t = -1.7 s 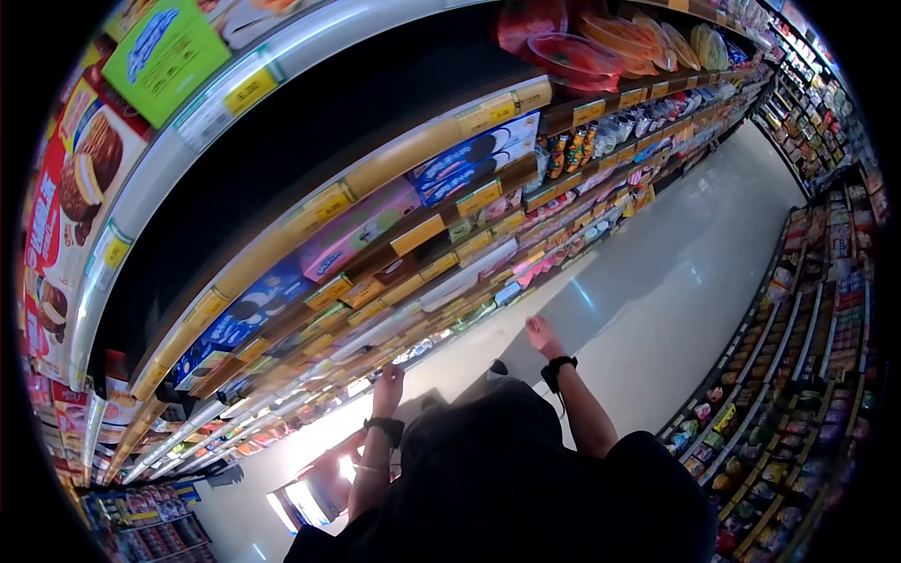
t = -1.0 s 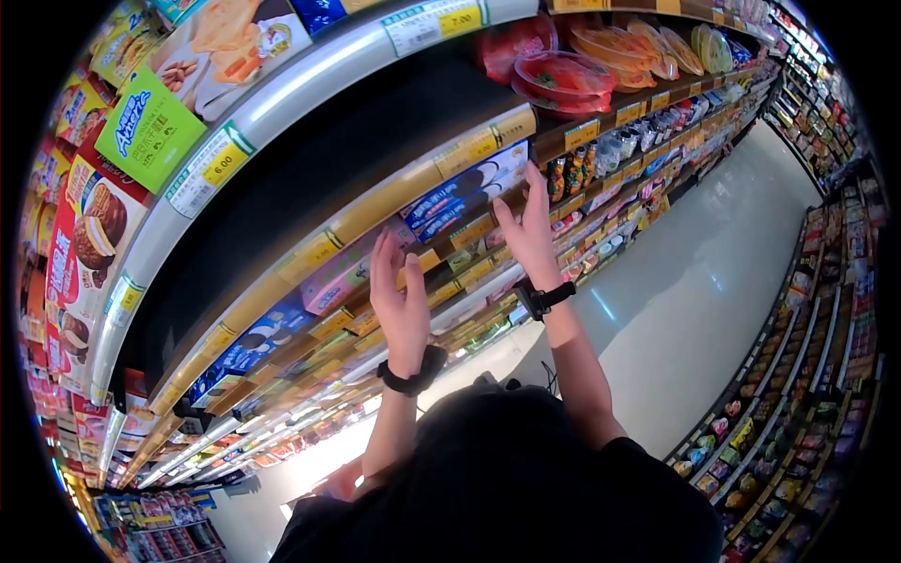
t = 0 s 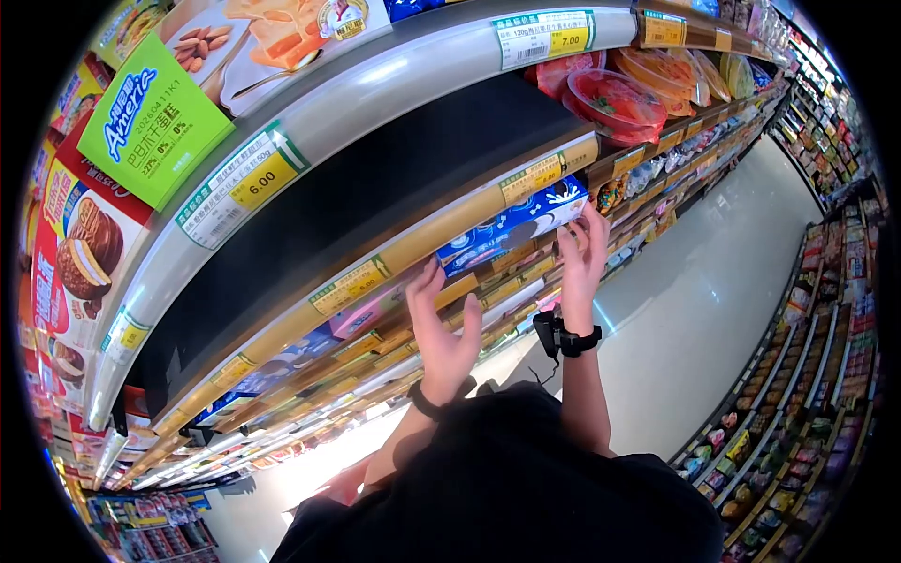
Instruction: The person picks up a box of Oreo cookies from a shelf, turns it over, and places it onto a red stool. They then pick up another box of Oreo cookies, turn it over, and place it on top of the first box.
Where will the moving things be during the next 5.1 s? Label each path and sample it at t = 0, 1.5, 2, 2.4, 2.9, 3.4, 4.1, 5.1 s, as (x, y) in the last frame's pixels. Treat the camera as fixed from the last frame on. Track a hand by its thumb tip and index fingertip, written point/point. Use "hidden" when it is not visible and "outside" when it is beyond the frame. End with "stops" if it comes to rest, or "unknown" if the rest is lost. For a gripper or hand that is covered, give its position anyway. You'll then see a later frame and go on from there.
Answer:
blue and white Oreo box: (512, 225) (544, 401) (580, 435) (606, 443) (551, 499) outside outside outside
left hand: (470, 298)/(443, 273) (455, 495)/(411, 473) (486, 549)/(457, 532) (549, 549)/(542, 545) outside outside outside outside
right hand: (564, 232)/(585, 203) (669, 361)/(666, 311) (710, 402)/(685, 320) (706, 363)/(672, 329) (669, 440)/(641, 365) (577, 513)/(500, 494) outside outside

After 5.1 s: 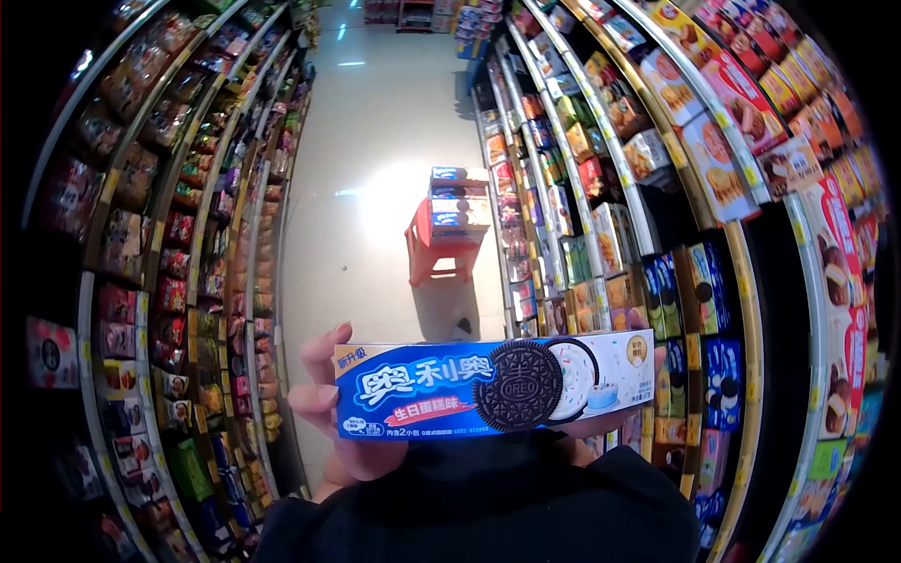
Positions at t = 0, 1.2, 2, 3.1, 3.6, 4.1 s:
blue and white Oreo box: (498, 386) (626, 199) (515, 95) (457, 192) stops
left hand: (351, 418)/(327, 393) (590, 200)/(570, 169) (444, 79)/(437, 68) (440, 196)/(428, 195) (442, 190)/(430, 189) (445, 184)/(432, 183)
right hand: (640, 400)/(658, 359) (678, 222)/(674, 203) (598, 118)/(589, 106) (478, 187)/(488, 187) (481, 185)/(490, 186) (477, 175)/(490, 176)

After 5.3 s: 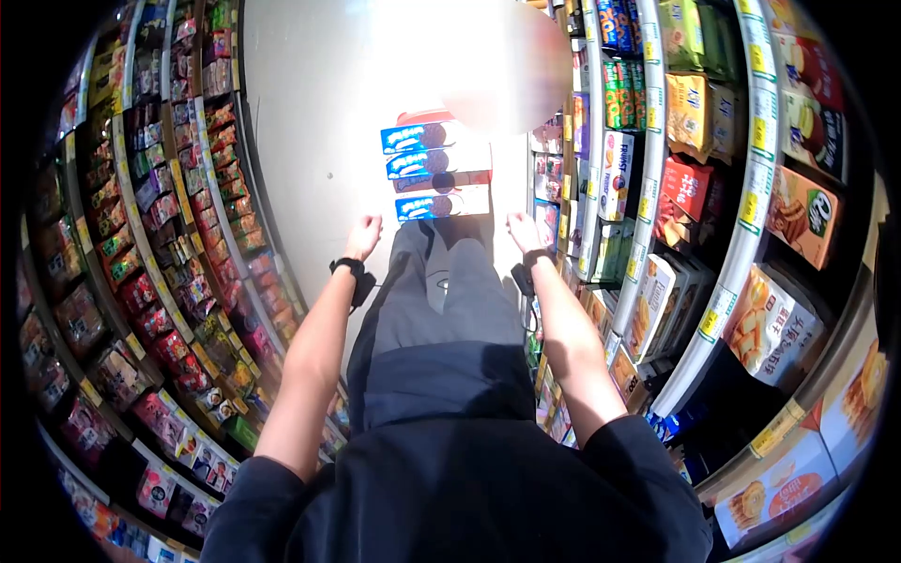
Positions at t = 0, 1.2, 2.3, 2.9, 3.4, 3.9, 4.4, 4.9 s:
left hand: (380, 215)/(379, 222) (300, 273)/(303, 271) (354, 313)/(352, 307) (418, 359)/(416, 349) (470, 385)/(462, 382) (490, 397)/(485, 392) (544, 517)/(547, 510) (563, 550)/(577, 546)
right hand: (509, 213)/(510, 216) (495, 350)/(491, 347) (467, 420)/(466, 415) (406, 416)/(406, 411) (424, 432)/(422, 426) (381, 415)/(380, 411) (422, 441)/(422, 442) (553, 548)/(557, 550)

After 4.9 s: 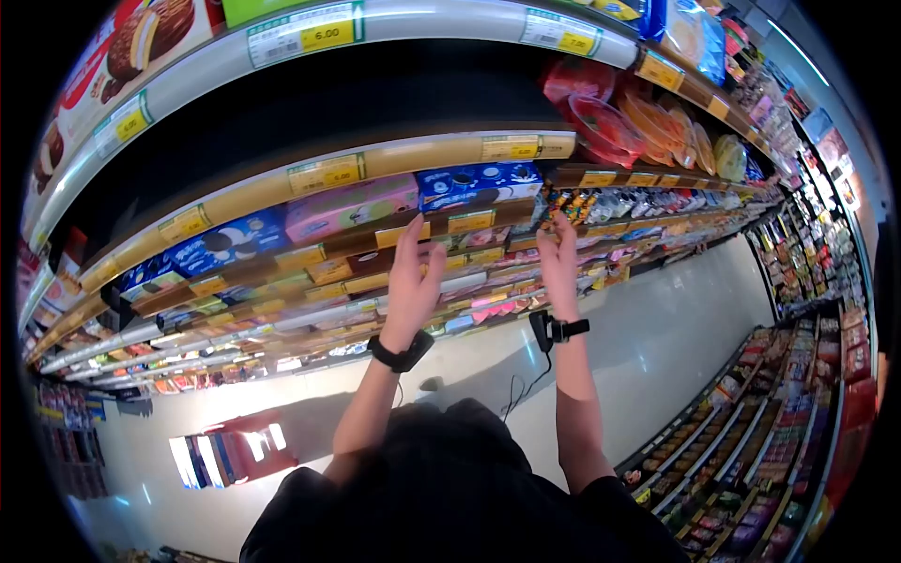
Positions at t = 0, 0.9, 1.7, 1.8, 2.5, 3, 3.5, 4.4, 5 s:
blue and white Oreo box: (480, 187) (486, 185) (515, 232) (534, 239) (668, 299) (683, 300) (663, 331) (583, 497) outside
left hand: (441, 251)/(421, 221) (457, 222)/(437, 188) (480, 261)/(456, 232) (496, 267)/(477, 236) (677, 355)/(611, 297) (681, 344)/(648, 299) (670, 404)/(630, 369) outside outside
right hand: (544, 235)/(558, 215) (526, 219)/(549, 189) (557, 247)/(583, 218) (573, 255)/(603, 227) (703, 298)/(702, 261) (713, 308)/(706, 272) (687, 336)/(681, 295) (640, 433)/(633, 384) (540, 521)/(520, 467)

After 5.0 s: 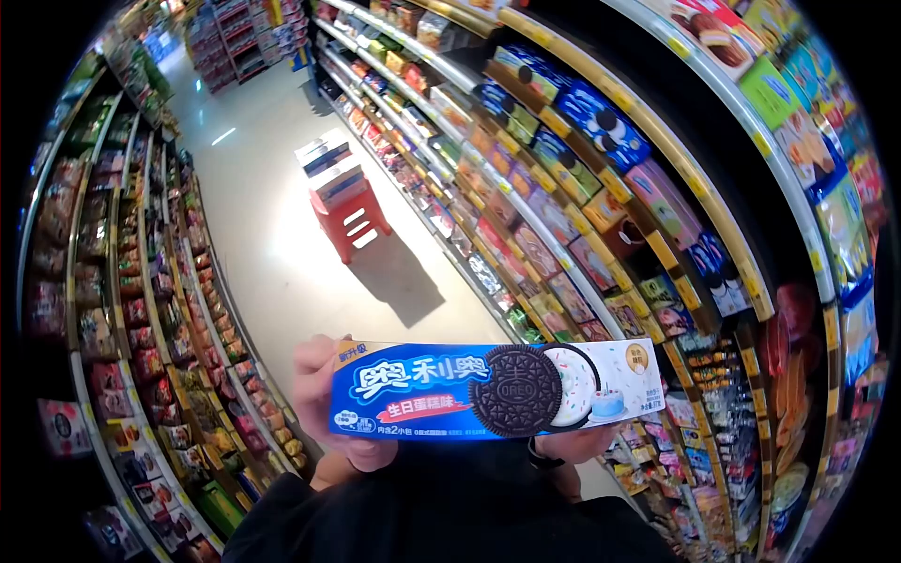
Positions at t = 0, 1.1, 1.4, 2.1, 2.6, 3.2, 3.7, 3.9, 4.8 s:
blue and white Oreo box: (503, 388) (380, 219) (404, 115) (426, 93) (378, 67) (300, 23) (251, 28) (255, 31) (319, 143)
left hand: (371, 450)/(333, 354) (240, 280)/(225, 227) (295, 151)/(258, 124) (363, 84)/(316, 68) (333, 65)/(275, 65) (261, 37)/(224, 48) (225, 52)/(197, 54) (222, 49)/(206, 46) (299, 153)/(296, 157)
right hand: (601, 422)/(625, 382) (502, 240)/(507, 200) (526, 159)/(514, 115) (510, 127)/(522, 114) (452, 75)/(455, 65) (368, 14)/(370, 10) outside/(307, 3) (306, 8)/(307, 16) (337, 133)/(344, 131)

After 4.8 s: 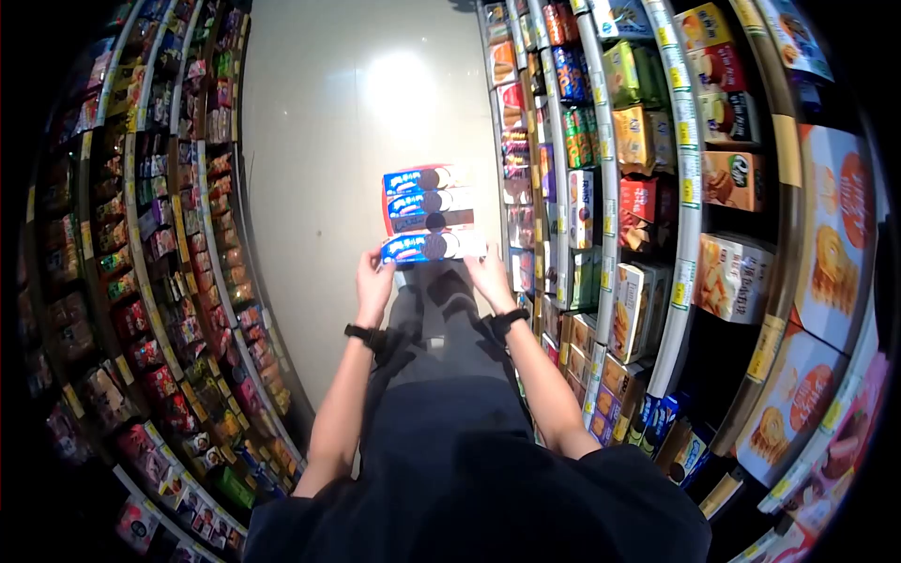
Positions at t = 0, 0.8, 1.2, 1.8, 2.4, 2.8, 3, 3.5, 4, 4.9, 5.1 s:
blue and white Oreo box: (432, 248) (429, 224) stops
left hand: (392, 259)/(384, 250) (402, 240)/(388, 224) (409, 217)/(403, 215) (395, 215)/(393, 214) (396, 214)/(391, 219) (391, 263)/(368, 262) (385, 297)/(384, 301) (325, 356)/(324, 361) (387, 301)/(386, 300) (373, 390)/(369, 388) (394, 396)/(389, 396)
right hand: (469, 255)/(483, 242) (456, 229)/(482, 210) (456, 214)/(461, 207) (460, 229)/(479, 215) (510, 264)/(511, 262) (538, 316)/(538, 314) (537, 333)/(535, 335) (492, 385)/(492, 381) (448, 457)/(443, 456) (425, 467)/(418, 466) (421, 471)/(415, 468)

